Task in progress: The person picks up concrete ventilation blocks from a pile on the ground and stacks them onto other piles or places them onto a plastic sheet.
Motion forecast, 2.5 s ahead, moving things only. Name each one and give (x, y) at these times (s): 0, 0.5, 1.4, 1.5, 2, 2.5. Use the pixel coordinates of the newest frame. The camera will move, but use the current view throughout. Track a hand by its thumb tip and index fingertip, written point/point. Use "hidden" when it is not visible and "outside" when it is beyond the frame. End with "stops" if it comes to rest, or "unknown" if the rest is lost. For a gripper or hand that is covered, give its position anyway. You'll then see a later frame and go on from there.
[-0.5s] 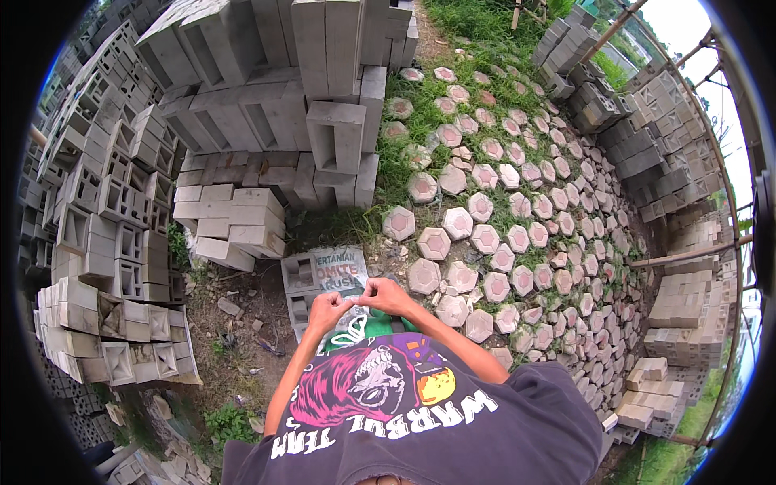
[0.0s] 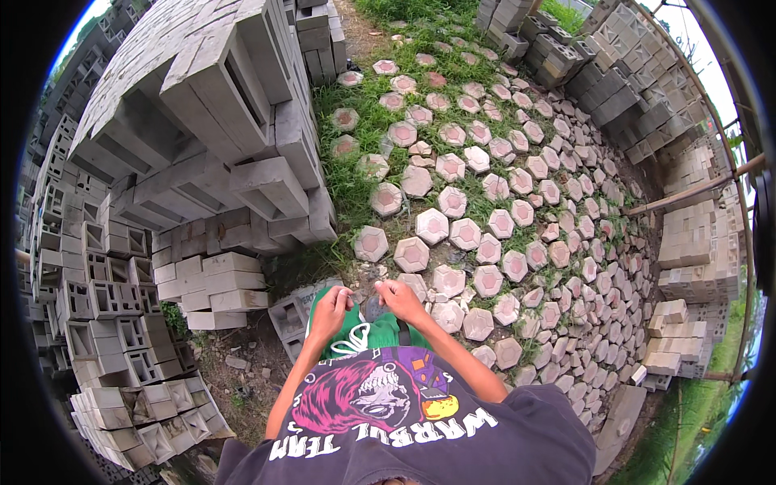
left hand: (346, 293)/(351, 297) (382, 236)/(372, 233) (468, 124)/(461, 142) (483, 118)/(479, 134) (491, 100)/(483, 100) (509, 50)/(494, 46)
right hand: (376, 286)/(382, 300) (403, 233)/(413, 241) (481, 145)/(476, 152) (492, 137)/(489, 142) (511, 108)/(512, 119) (530, 84)/(523, 91)

